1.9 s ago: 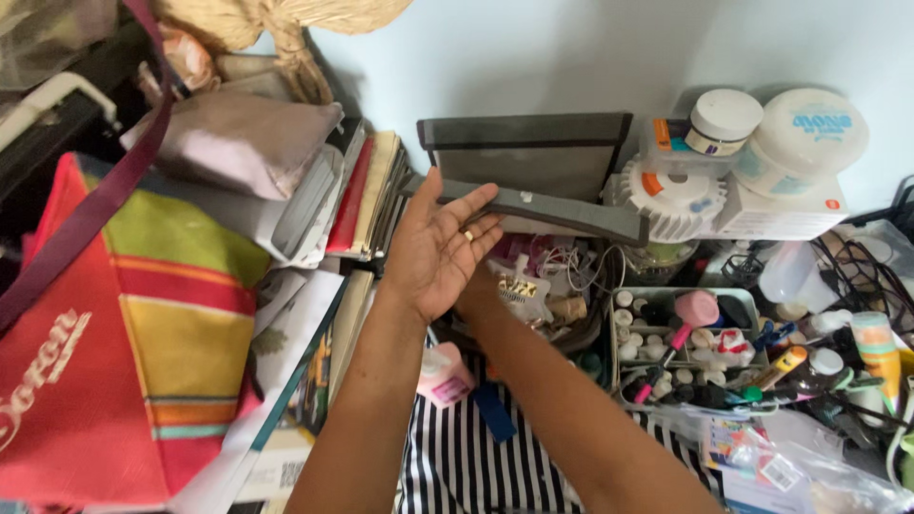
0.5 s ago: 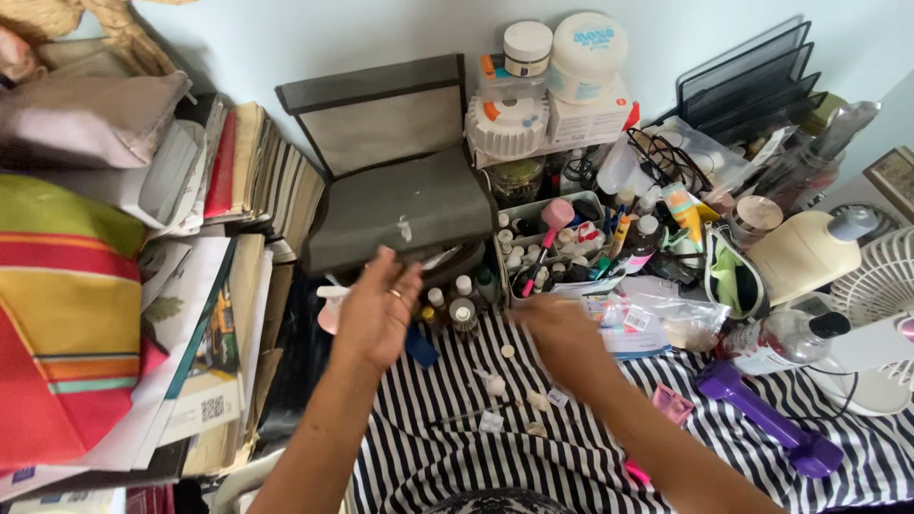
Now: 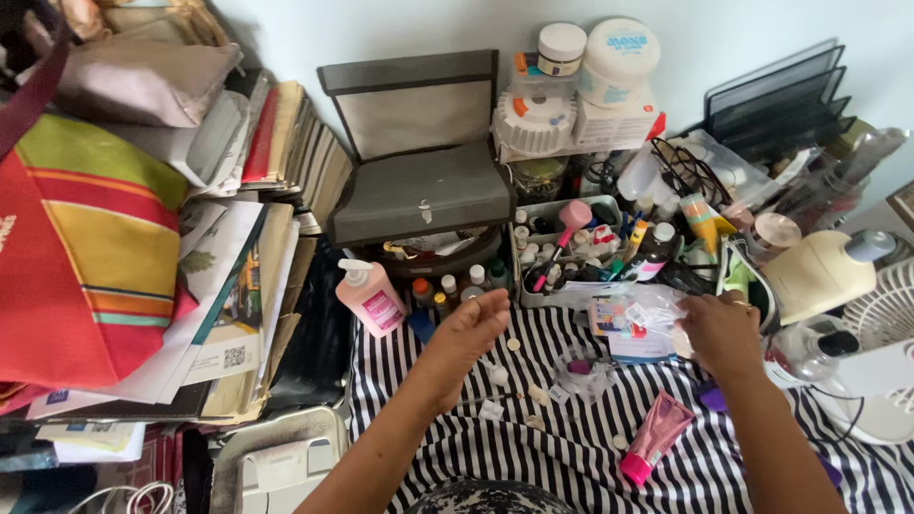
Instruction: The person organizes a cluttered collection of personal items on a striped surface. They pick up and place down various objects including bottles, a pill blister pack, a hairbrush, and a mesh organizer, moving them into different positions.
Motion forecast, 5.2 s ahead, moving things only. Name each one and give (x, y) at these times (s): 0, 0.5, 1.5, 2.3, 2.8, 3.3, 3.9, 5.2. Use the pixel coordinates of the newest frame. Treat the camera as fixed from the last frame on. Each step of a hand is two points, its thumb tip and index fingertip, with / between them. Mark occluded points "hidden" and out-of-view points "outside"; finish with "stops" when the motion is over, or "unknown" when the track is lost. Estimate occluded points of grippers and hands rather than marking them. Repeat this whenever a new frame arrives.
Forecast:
clear zip bag with barcode: (657, 310) (536, 309) (530, 283) (588, 218) (551, 232) (526, 259) (556, 251) (552, 258)
dark round-framed eyeglasses: (700, 174) (700, 174) (700, 174) (702, 159) (733, 109) (579, 304) (552, 344) (552, 344)
black thin-framed eyeglasses: (674, 166) (674, 166) (674, 166) (674, 166) (674, 166) (674, 166) (666, 145) (678, 80)
left hand: (505, 313)/(507, 294) (487, 270)/(492, 274) (447, 265)/(441, 253) (590, 182)/(589, 183) (543, 174)/(555, 170) (515, 205)/(532, 202) (559, 192)/(567, 197) (563, 227)/(558, 224)
right hand: (678, 326)/(683, 310) (574, 327)/(574, 316) (595, 257)/(596, 266) (708, 174)/(719, 165) (742, 113)/(738, 117) (585, 301)/(581, 295) (659, 165)/(671, 147) (650, 139)/(725, 40)

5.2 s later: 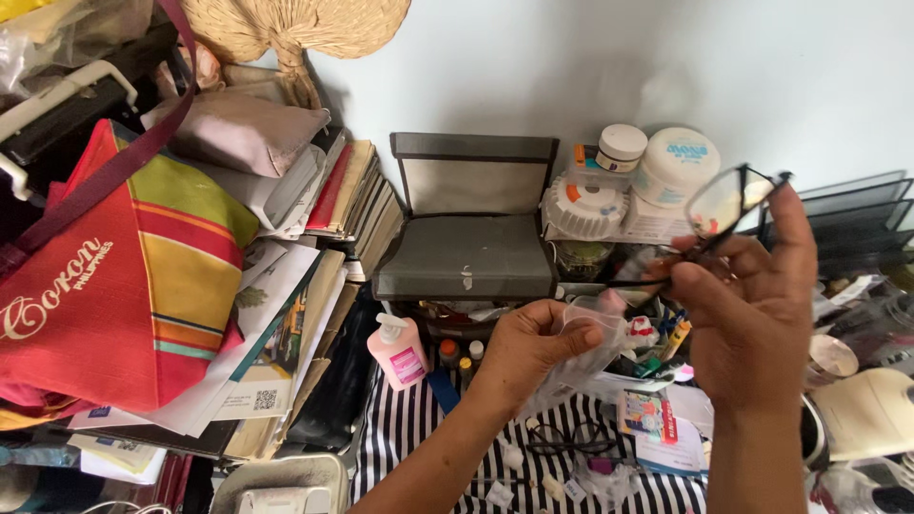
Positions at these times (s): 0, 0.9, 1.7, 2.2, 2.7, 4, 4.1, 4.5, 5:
clear zip bag with barcode: (578, 354) (551, 382) (542, 358) (554, 304) (571, 270) (546, 288) (535, 285) (514, 301) (433, 304)
black thin-framed eyeglasses: (721, 221) (615, 282) (550, 333) (557, 308) (572, 277) (547, 285) (539, 284) (514, 299) (432, 302)
black mesh organizer: (850, 221) (850, 221) (850, 221) (850, 221) (850, 221) hidden hidden (652, 130) (448, 198)
left hand: (594, 331)/(589, 324) (578, 354)/(584, 324) (532, 301)/(560, 293) (575, 325)/(551, 272) (586, 254)/(579, 231) (554, 276)/(549, 264) (546, 267)/(542, 256) (522, 281)/(518, 270) (425, 285)/(425, 272)
right hand: (689, 270)/(770, 190) (602, 335)/(679, 228) (559, 331)/(563, 316) (582, 290)/(586, 283) (711, 238)/(720, 223) unknown

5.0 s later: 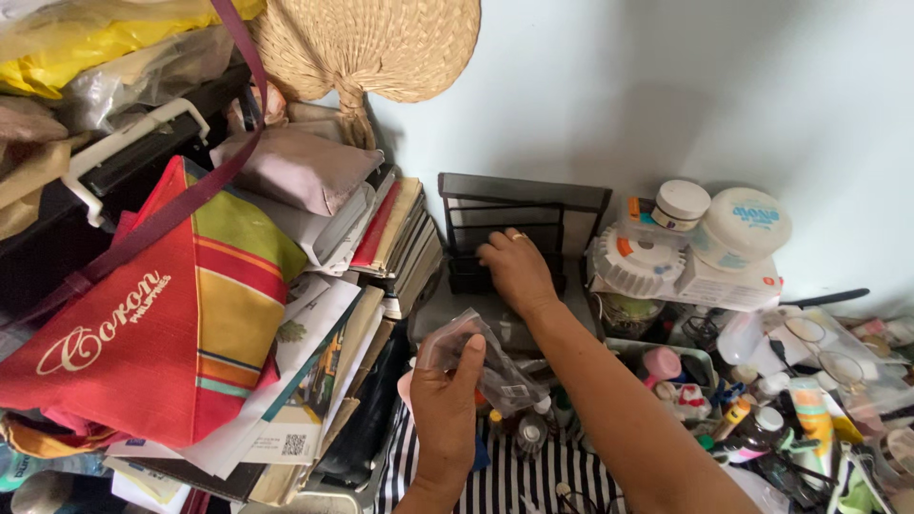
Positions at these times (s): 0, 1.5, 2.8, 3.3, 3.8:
clear zip bag with barcode: (483, 361) (536, 267) (472, 229) (456, 241) (450, 238)
black thin-framed eyeglasses: (483, 361) (536, 274) (474, 235) (462, 247) (458, 243)
pink pump lotion bottle: (408, 388) (408, 388) (408, 388) (408, 388) (448, 461)
left hand: (477, 342)/(477, 326) (490, 281)/(475, 254) (484, 272)/(469, 235) (482, 266)/(455, 246) (469, 281)/(456, 257)
right hand: (486, 261)/(486, 258) (531, 300)/(540, 278) (478, 245)/(495, 220) (495, 292)/(500, 275) (451, 511)/(463, 449)

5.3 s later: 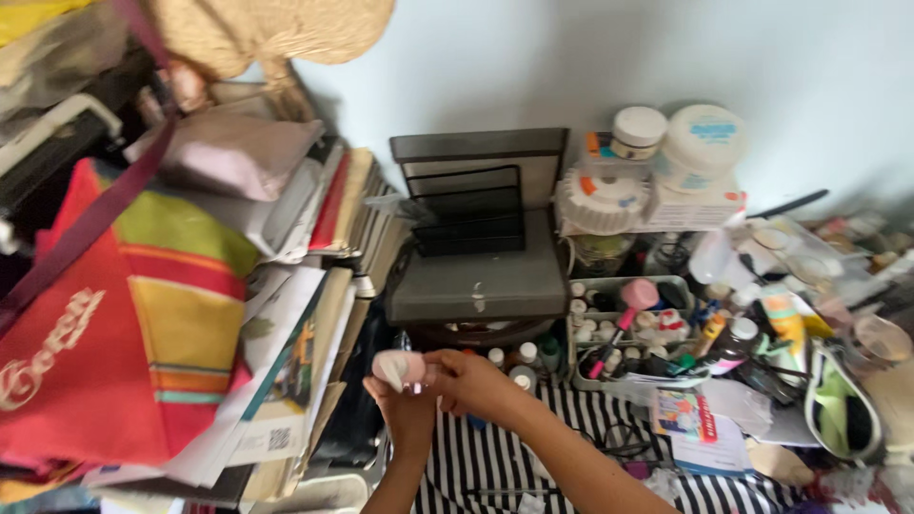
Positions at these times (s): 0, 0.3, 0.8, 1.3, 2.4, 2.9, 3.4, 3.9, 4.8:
clear zip bag with barcode: (403, 210) (403, 210) (403, 210) (403, 210) (426, 201) (429, 202) (430, 203) (433, 199) (474, 214)
black thin-framed eyeglasses: (413, 213) (413, 213) (413, 213) (413, 213) (429, 208) (432, 209) (433, 210) (437, 206) (475, 215)
pink pump lotion bottle: (400, 373) (409, 346) (414, 355) stops
wire-rimmed glasses in clear pouch: (797, 254) (797, 254) (791, 244) (861, 224) (459, 188) (455, 181) (452, 186) (460, 184) (460, 184)
left hand: (435, 373)/(396, 369) (448, 361)/(389, 365) (596, 288)/(571, 249) (587, 268)/(560, 233) (448, 213)/(407, 197) (450, 224)/(424, 204) (447, 226)/(421, 204) (448, 226)/(421, 205) (463, 233)/(462, 211)
right hand: (431, 376)/(423, 367) (498, 332)/(490, 320) (801, 266)/(849, 233) (800, 240)/(832, 230) (509, 197)/(498, 178) (500, 180)/(492, 173) (481, 188)/(468, 189) (486, 167)/(468, 155) (508, 207)/(501, 202)

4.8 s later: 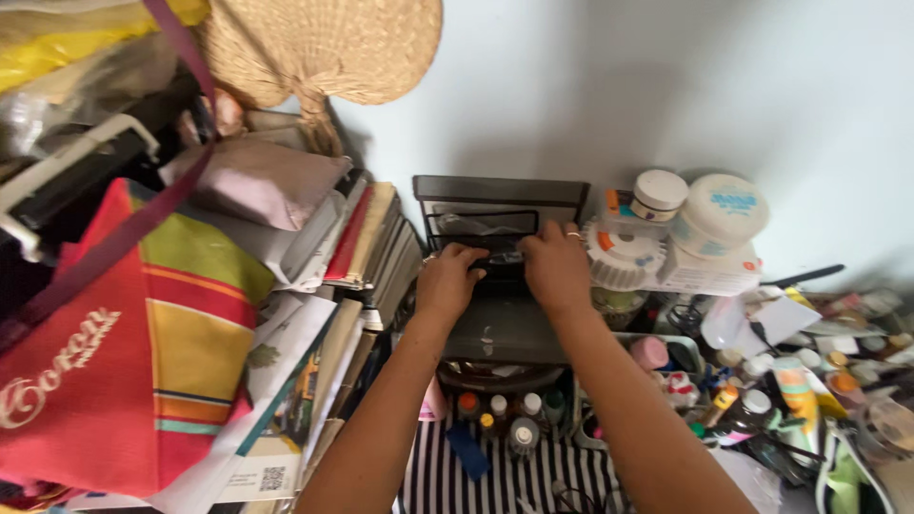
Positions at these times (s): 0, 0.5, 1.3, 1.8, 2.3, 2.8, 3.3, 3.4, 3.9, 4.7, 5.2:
translucent white glasses case: (723, 321) (723, 321) (720, 315) (719, 311) (847, 324) (639, 335) (539, 337) (515, 353) outside hidden hidden
left hand: (483, 273)/(485, 251) (477, 251)/(487, 225) (467, 263)/(457, 217) (501, 285)/(491, 230) (586, 352)/(587, 301) (644, 358)/(624, 310) (543, 357)/(529, 301) (510, 362)/(501, 305) outside (201, 481)/(187, 467) outside
right hand: (530, 252)/(524, 246) (534, 259)/(526, 227) (707, 291)/(705, 276) (703, 326)/(726, 300) (910, 363)/(913, 333) (654, 408)/(676, 377) (578, 403)/(578, 374) (578, 384)/(572, 363) (469, 357)/(464, 343) (442, 392)/(436, 386) (471, 370)/(466, 362)

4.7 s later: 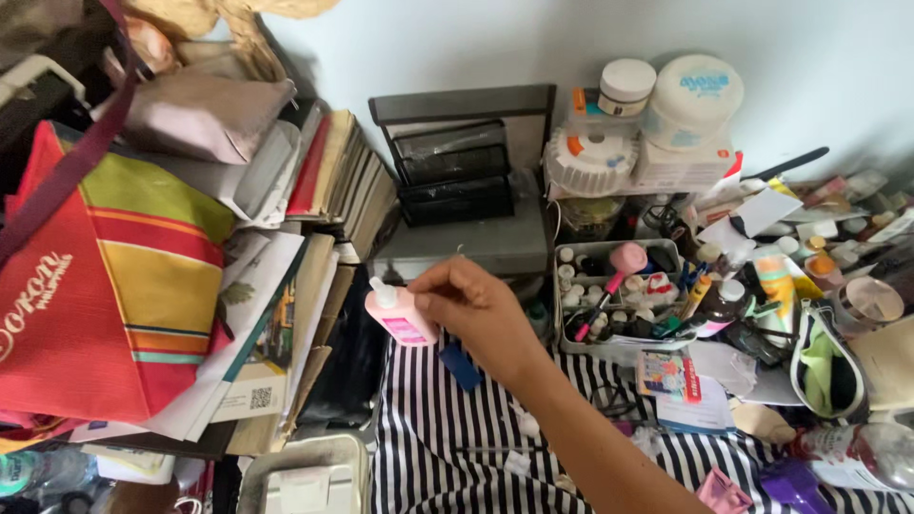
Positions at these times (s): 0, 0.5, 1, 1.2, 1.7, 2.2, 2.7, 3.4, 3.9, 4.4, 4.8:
small pink jar: (628, 258) (628, 258) (630, 263) (620, 260) (641, 232) (632, 56) (632, 57) (631, 70) stops
pink and black mascara tube: (597, 307) (597, 307) (597, 307) (597, 307) (597, 307) (597, 307) (597, 307) (597, 307) (600, 311) (621, 268) (662, 278)
left hand: (213, 417)/(198, 406) (174, 484)/(154, 474) (336, 409)/(334, 415) (444, 323)/(454, 301) (583, 177)/(561, 131) (604, 120)/(607, 66) (601, 117)/(607, 61) (615, 136)/(598, 84) (629, 261)/(626, 246) (623, 282)/(616, 267) (643, 300)/(650, 279)
right hand: (421, 301)/(416, 297) (450, 281)/(444, 275) (628, 262)/(637, 252) (618, 254)/(635, 251) (646, 220)/(654, 215) (630, 72)/(649, 55) (623, 85)/(648, 54) (679, 91)/(721, 67) (695, 188)/(691, 181) (654, 265)/(654, 244) (674, 262)/(676, 250)

